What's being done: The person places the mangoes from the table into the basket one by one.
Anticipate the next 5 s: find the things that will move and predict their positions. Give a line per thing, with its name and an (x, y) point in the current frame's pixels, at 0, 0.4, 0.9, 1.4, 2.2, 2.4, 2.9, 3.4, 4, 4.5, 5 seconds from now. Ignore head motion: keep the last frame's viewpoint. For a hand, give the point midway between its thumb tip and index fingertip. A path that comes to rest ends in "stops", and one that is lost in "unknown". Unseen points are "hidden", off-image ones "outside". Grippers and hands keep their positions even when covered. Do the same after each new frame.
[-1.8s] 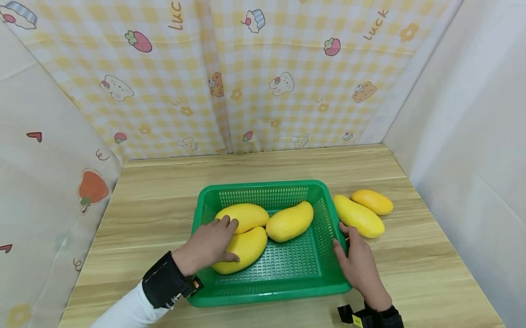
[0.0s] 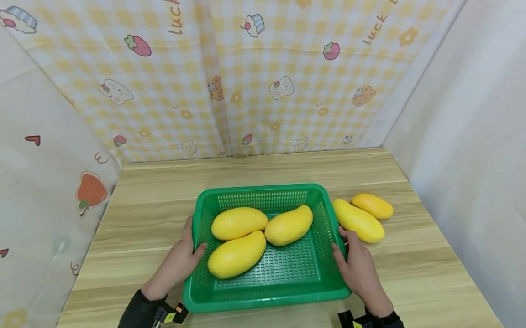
small orange mango: hidden hidden (356, 255) (354, 256) (351, 251) (350, 251) (353, 250) (360, 239) (360, 233) (336, 232) (313, 236)
right hand: (334, 238) (335, 238) (366, 235) (367, 243) (350, 251) (348, 252) (351, 252) (360, 240) (359, 235) (336, 232) (311, 239)

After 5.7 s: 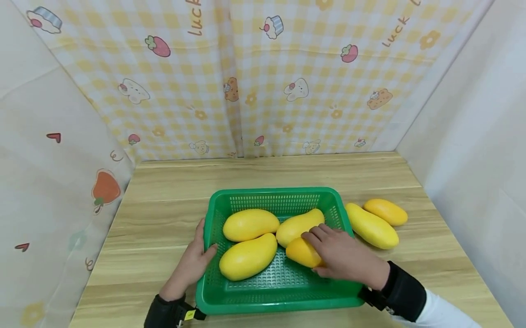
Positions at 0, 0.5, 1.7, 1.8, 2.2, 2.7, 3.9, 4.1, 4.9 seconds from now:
right hand: (306, 255) (305, 260) (310, 252) (310, 253) (312, 254) (314, 253) (363, 223) (372, 219) (388, 208)

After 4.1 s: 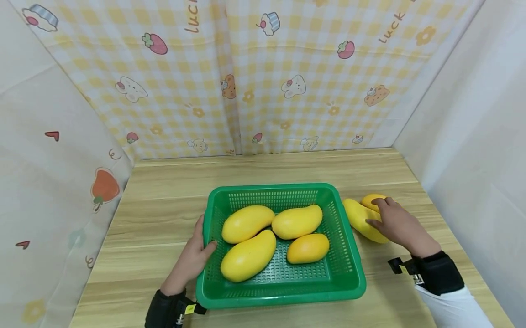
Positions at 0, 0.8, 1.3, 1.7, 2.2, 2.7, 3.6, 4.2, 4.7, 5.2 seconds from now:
oval orange-yellow mango: (381, 204) (382, 206) (380, 204) (380, 204) (384, 200) (379, 193) (343, 216) (326, 236) (316, 261) (315, 265)
right hand: (369, 215) (386, 203) (378, 203) (378, 203) (381, 201) (376, 194) (340, 218) (323, 237) (314, 263) (313, 268)

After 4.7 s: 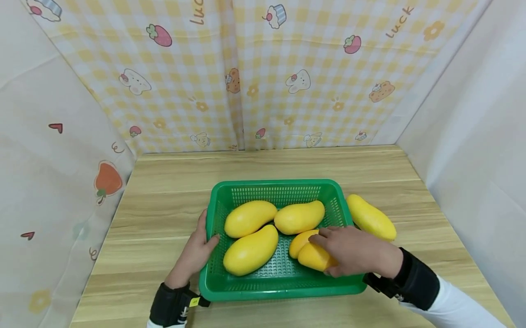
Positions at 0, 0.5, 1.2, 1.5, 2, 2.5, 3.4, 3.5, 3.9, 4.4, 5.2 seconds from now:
right hand: (317, 259) (316, 264) (314, 268) (314, 269) (313, 264) (323, 245) (359, 214) (361, 213) (368, 216) (368, 222) (367, 221)

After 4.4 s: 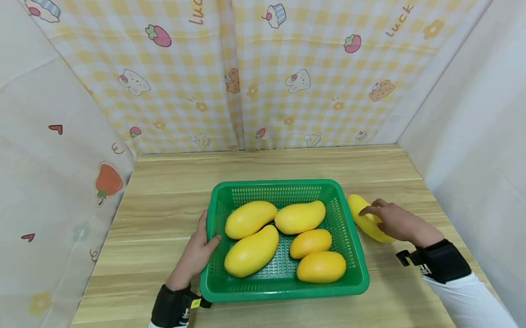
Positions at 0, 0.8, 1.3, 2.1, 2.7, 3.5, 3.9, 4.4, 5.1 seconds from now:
large yellow mango: (370, 220) (367, 220) (362, 217) (370, 213) (376, 198) (346, 207) (333, 215) (310, 231) (280, 261)
right hand: (369, 222) (368, 221) (361, 221) (372, 218) (380, 203) (353, 213) (337, 218) (316, 231) (284, 259)

